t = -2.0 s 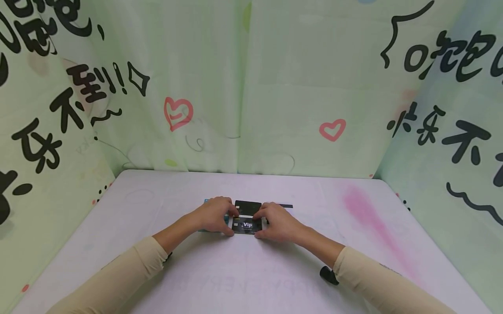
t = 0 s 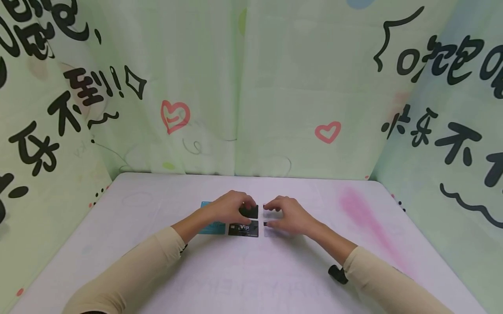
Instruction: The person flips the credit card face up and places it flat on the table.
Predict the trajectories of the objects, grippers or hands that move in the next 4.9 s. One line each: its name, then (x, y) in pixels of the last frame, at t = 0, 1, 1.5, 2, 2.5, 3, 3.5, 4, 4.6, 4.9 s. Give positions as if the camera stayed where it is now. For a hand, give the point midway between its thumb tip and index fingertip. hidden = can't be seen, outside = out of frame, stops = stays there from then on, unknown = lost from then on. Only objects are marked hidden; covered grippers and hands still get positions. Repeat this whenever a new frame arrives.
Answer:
white card with magnetic stripe: (274, 213) (274, 213) (276, 211) (276, 212) (276, 211) (276, 211) (276, 210) (276, 210) (280, 207) (282, 206)
left hand: (260, 213) (271, 209) (273, 209) (273, 210) (273, 210) (273, 209) (273, 210) (274, 208) stops
right hand: (273, 215) (288, 210) (294, 209) (294, 210) (295, 209) (294, 208) (294, 209) (293, 207) (296, 204) (297, 202)

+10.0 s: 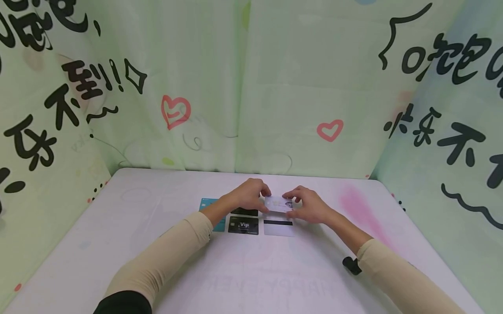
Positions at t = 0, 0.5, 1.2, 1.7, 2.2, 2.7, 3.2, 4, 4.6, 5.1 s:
left hand: (276, 203) (274, 206) (274, 208) (274, 208) (274, 211) (276, 224) (275, 226) stops
right hand: (290, 205) (290, 208) (290, 209) (290, 209) (293, 209) (293, 224) (293, 227) stops

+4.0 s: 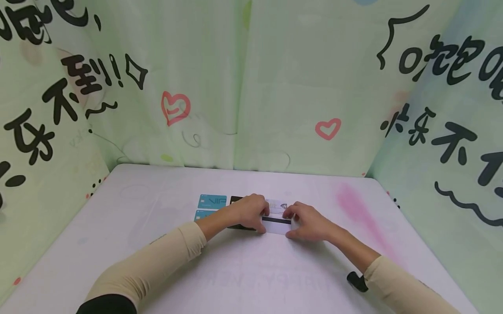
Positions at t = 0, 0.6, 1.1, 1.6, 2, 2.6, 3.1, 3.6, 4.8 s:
white card with magnetic stripe: (276, 225) (277, 226) (278, 227) (278, 225) (280, 223) (287, 220) (294, 218) (292, 218) (286, 217)
right hand: (291, 225) (293, 227) (293, 226) (296, 224) (298, 220) (302, 213) (303, 210) (300, 209) (293, 221)

